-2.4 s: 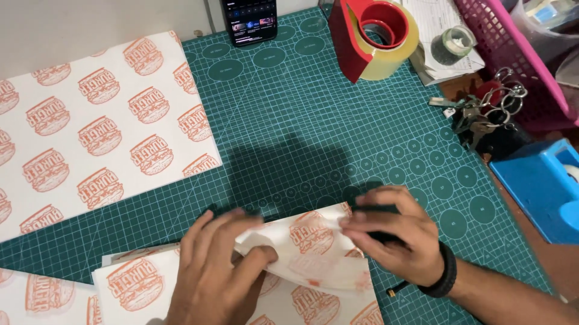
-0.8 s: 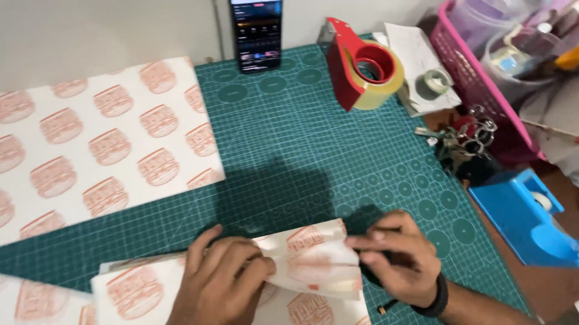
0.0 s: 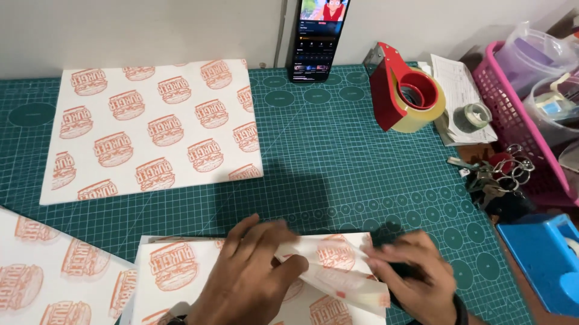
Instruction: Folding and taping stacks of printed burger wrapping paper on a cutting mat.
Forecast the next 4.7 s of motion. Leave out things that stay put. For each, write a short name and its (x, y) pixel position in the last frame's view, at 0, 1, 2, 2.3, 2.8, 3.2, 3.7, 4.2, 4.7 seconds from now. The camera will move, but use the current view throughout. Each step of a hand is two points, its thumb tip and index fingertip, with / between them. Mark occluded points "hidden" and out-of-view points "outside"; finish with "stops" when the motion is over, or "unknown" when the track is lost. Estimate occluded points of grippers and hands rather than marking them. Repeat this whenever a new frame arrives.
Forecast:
stack of burger-print wrapping paper: (267, 284) (268, 287) (267, 285) (268, 284) (271, 289) (269, 288) (269, 276) (268, 268) (264, 291)
left hand: (289, 265)/(298, 265) (285, 267)/(293, 268) (284, 268)/(296, 264) (284, 260)/(301, 259) (288, 266)/(295, 266) (287, 267)/(291, 266) (304, 284)/(299, 264) (314, 275)/(290, 265) (286, 270)/(294, 269)
right hand: (369, 263)/(386, 249) (378, 274)/(402, 268) (369, 254)/(384, 226) (380, 253)/(396, 226) (390, 262)/(404, 237) (364, 261)/(380, 235) (380, 252)/(389, 231) (392, 258)/(402, 242) (393, 268)/(416, 260)

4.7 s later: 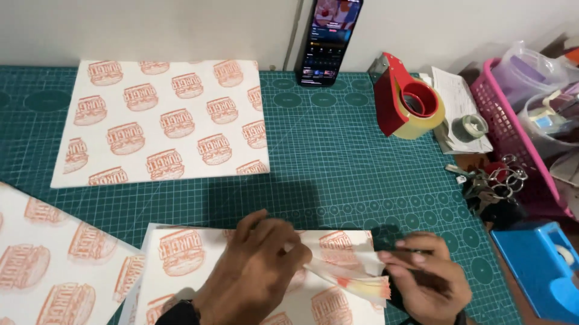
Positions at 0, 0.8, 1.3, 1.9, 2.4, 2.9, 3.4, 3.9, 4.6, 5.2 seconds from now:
left hand: (289, 262)/(298, 261) (290, 256)/(297, 258) (293, 256)/(297, 258) (290, 254)/(298, 259) (294, 257)/(299, 254) (287, 258)/(302, 258) (289, 259)/(299, 262) (296, 250)/(299, 263) (294, 252)/(296, 261) (301, 251)/(301, 258)
right hand: (392, 265)/(415, 256) (370, 266)/(397, 243) (370, 267)/(393, 241) (384, 268)/(402, 249) (377, 259)/(395, 235) (367, 256)/(381, 231) (365, 257)/(380, 231) (369, 255)/(387, 227) (367, 259)/(387, 225) (372, 255)/(392, 227)

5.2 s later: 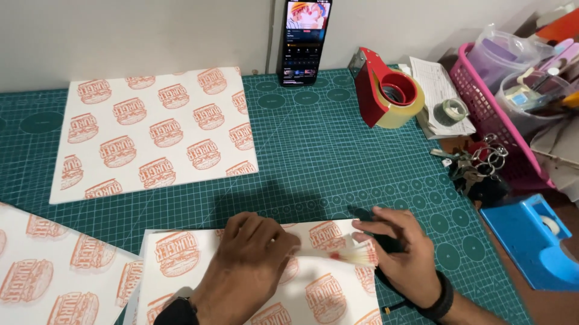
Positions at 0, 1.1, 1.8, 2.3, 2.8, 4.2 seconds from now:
left hand: (289, 241)/(289, 247) (273, 240)/(288, 251) (282, 244)/(299, 233) (277, 240)/(292, 246) stops
right hand: (360, 240)/(376, 211) (374, 243)/(385, 222) (366, 238)/(379, 212) (375, 241)/(387, 219) (379, 246)/(390, 229) (356, 240)/(365, 215)

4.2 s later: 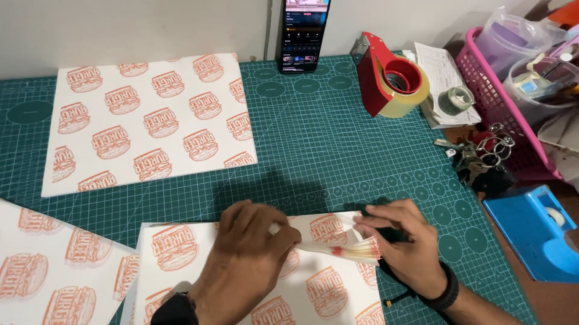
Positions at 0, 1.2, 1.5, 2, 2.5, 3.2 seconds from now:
right hand: (357, 233)/(367, 207) (370, 246)/(384, 221) (371, 227)/(379, 205) (359, 234)/(371, 208) stops

